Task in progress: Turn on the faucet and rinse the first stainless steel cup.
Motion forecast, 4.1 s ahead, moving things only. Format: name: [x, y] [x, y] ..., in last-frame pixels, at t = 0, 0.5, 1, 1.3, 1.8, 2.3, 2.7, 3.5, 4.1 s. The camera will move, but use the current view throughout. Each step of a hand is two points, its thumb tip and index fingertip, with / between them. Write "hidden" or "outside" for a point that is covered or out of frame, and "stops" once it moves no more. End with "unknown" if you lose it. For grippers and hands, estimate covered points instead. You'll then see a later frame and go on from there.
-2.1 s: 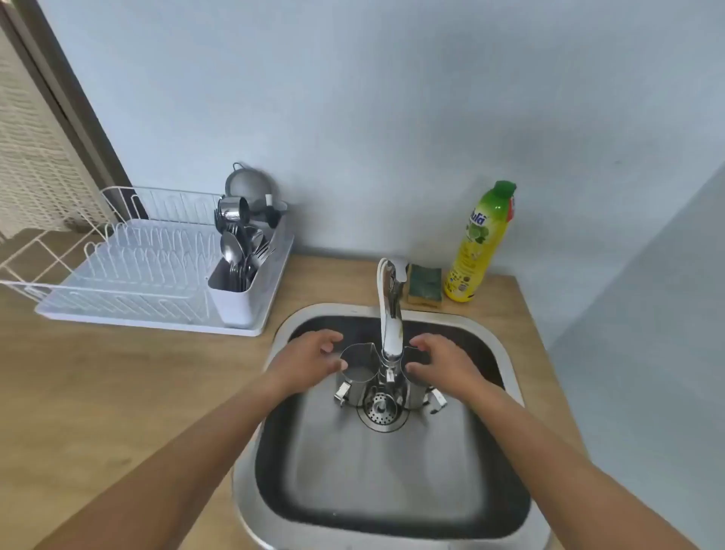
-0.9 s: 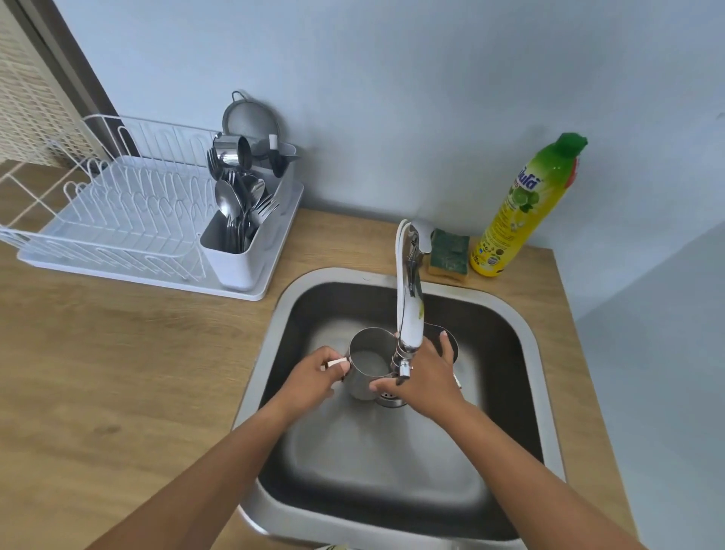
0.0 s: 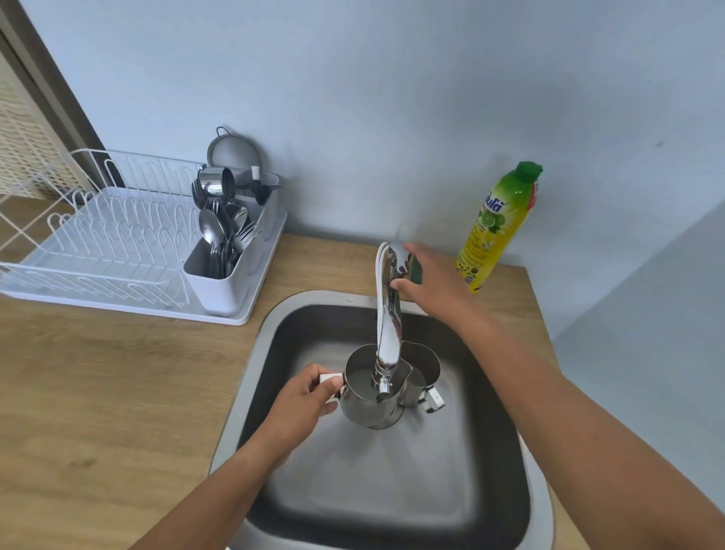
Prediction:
stainless steel cup with handle: [374, 387] [374, 388] [375, 395] [371, 400] [387, 412] [374, 409] [372, 422] [369, 438] [368, 453]
left hand: [337, 375]/[341, 382] [339, 378]/[344, 387] [341, 385]/[342, 393] [338, 390]/[340, 401] [352, 414]/[351, 424] [342, 410]/[336, 421] [340, 410]/[335, 423] [337, 405]/[335, 420] [331, 415]/[335, 436]
right hand: [394, 279]/[405, 244] [392, 271]/[395, 243] [392, 265]/[394, 242] [411, 289]/[415, 268] [392, 454]/[405, 394] [376, 440]/[384, 391] [379, 434]/[384, 395] [375, 423]/[382, 408] [373, 401]/[382, 433]

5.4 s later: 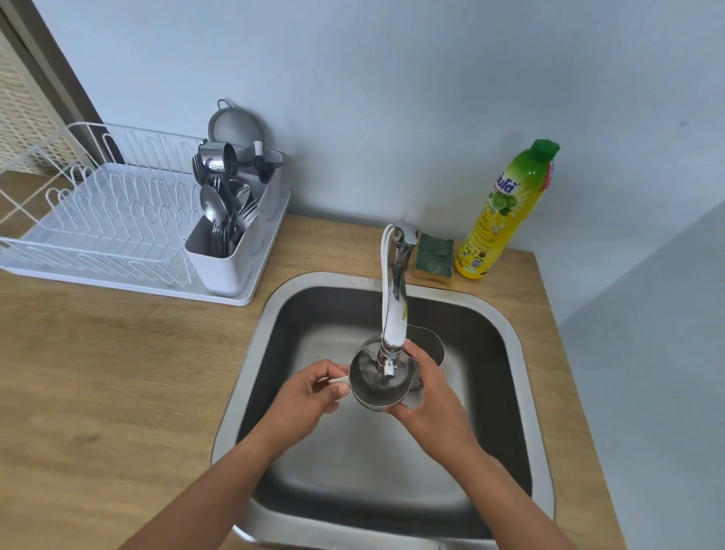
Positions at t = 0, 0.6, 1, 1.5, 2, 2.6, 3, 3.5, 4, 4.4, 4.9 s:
stainless steel cup with handle: [381, 375] [354, 420] [400, 412] [378, 377] [373, 398] [374, 402] [371, 403] [369, 409] [373, 418] [375, 427] [379, 417]
left hand: [344, 386]/[344, 388] [320, 375]/[327, 391] [356, 402]/[364, 410] [337, 383]/[343, 383] [337, 402]/[337, 408] [341, 391]/[337, 400] [337, 389]/[336, 400] [331, 382]/[335, 395] [327, 386]/[334, 407] [329, 397]/[336, 421] [339, 395]/[344, 409]
right hand: [374, 405]/[398, 343] [358, 418]/[372, 395] [387, 423]/[410, 380] [374, 418]/[389, 356] [379, 432]/[384, 376] [384, 415]/[388, 370] [381, 411]/[390, 370] [377, 402]/[388, 373] [374, 378]/[382, 387] [377, 374]/[396, 408] [365, 412]/[390, 368]

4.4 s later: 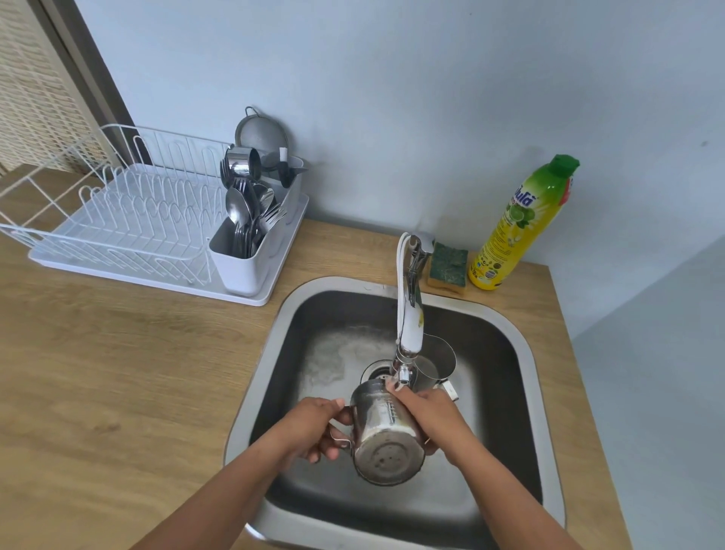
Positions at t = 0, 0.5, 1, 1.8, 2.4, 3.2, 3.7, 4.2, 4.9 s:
stainless steel cup with handle: [385, 432] [390, 422] [395, 393] [360, 392] [410, 420] [357, 376] [373, 397] [391, 390] [389, 385]
left hand: [340, 400]/[346, 424] [351, 398]/[355, 412] [362, 414]/[366, 411] [336, 385]/[332, 396] [367, 407]/[372, 419] [328, 358]/[333, 373] [339, 371]/[343, 384] [359, 376]/[358, 384] [357, 370]/[356, 379]
right hand: [389, 379]/[407, 414] [377, 416]/[402, 375] [387, 432]/[408, 363] [362, 432]/[381, 383] [397, 437]/[423, 383] [367, 409]/[385, 363] [378, 418]/[396, 370] [399, 410]/[411, 363] [394, 404]/[411, 359]

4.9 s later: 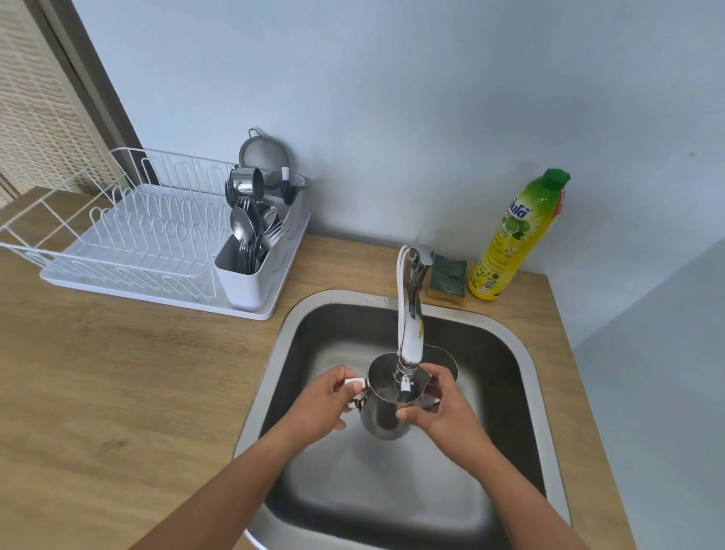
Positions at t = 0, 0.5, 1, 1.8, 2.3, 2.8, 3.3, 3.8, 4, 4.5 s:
stainless steel cup with handle: [392, 396] [388, 427] [396, 434] [397, 437] [412, 414] [392, 389] [361, 391] [373, 444] [397, 445] [430, 403]
left hand: [359, 382]/[359, 390] [345, 391]/[351, 409] [348, 401]/[353, 424] [355, 405]/[360, 422] [370, 409]/[374, 412] [362, 405]/[360, 406] [345, 392]/[342, 396] [340, 394]/[340, 414] [354, 405]/[357, 427] [389, 391]/[393, 398]
right hand: [397, 415]/[412, 370] [401, 401]/[406, 386] [406, 391]/[406, 404] [386, 412]/[406, 394] [397, 429]/[420, 368] [398, 421]/[410, 366] [375, 432]/[384, 389] [376, 438]/[402, 428] [393, 435]/[420, 420] [419, 427]/[451, 388]

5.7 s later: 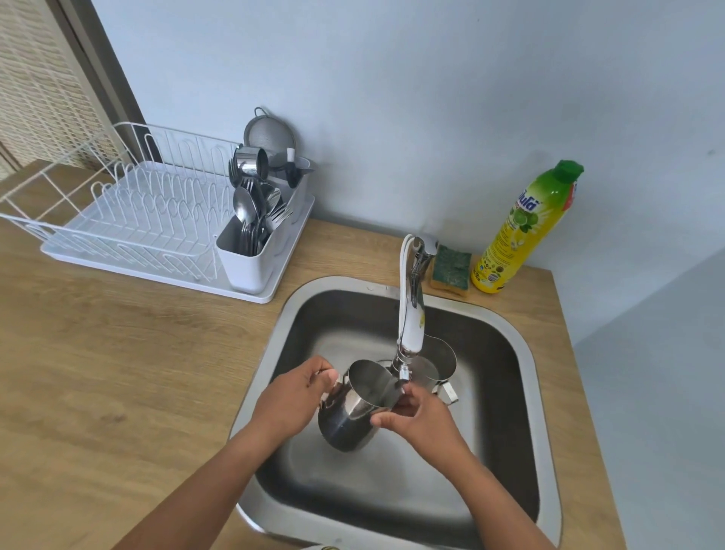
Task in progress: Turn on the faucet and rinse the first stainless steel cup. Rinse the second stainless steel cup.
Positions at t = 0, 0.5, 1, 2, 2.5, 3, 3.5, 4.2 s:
stainless steel cup with handle: [356, 404] [404, 423] [422, 389] [377, 410] [380, 412] [370, 410] [358, 382] [344, 339]
left hand: [334, 367]/[333, 380] [361, 389]/[362, 404] [377, 386]/[372, 388] [341, 384]/[341, 395] [336, 375]/[340, 394] [334, 380]/[335, 404] [320, 358]/[329, 367] [318, 359]/[318, 364]
right hand: [371, 426]/[385, 401] [402, 424]/[419, 388] [424, 413]/[437, 365] [393, 412]/[400, 380] [387, 383]/[393, 386] [398, 384]/[396, 410] [440, 387]/[452, 396] [439, 388]/[431, 395]

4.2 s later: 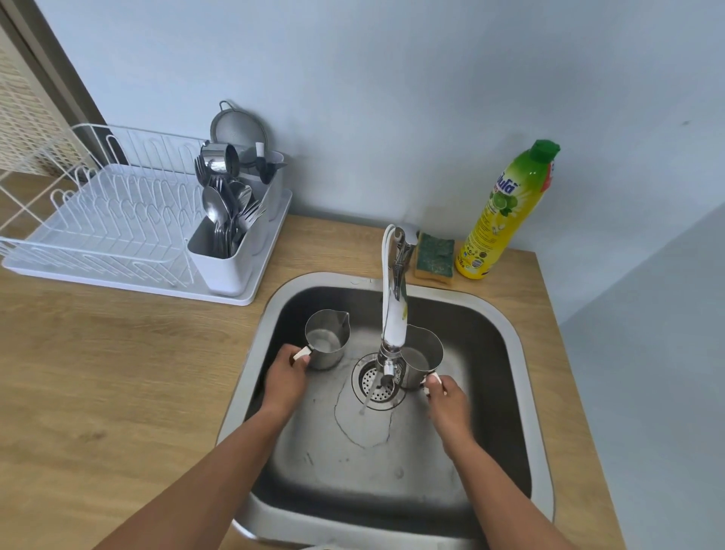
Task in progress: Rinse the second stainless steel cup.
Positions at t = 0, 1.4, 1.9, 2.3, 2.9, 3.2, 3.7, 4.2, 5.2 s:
stainless steel cup with handle: [419, 355] [373, 386] [361, 429] [403, 428] [393, 357] [375, 367] [372, 422] [375, 409] [366, 443]
left hand: [305, 358]/[305, 362] [361, 407]/[357, 347] [360, 433]/[344, 377] [372, 451]/[366, 400] [378, 376]/[372, 324] [363, 390]/[353, 333] [364, 428]/[348, 376] [371, 426]/[350, 372] [367, 392]/[346, 418]
right hand: [429, 378]/[422, 385] [402, 398]/[389, 399] [400, 406]/[392, 417] [420, 406]/[431, 426] [423, 381]/[420, 385] [408, 388]/[401, 393] [412, 398]/[408, 411] [419, 392]/[410, 402] [409, 413]/[398, 434]

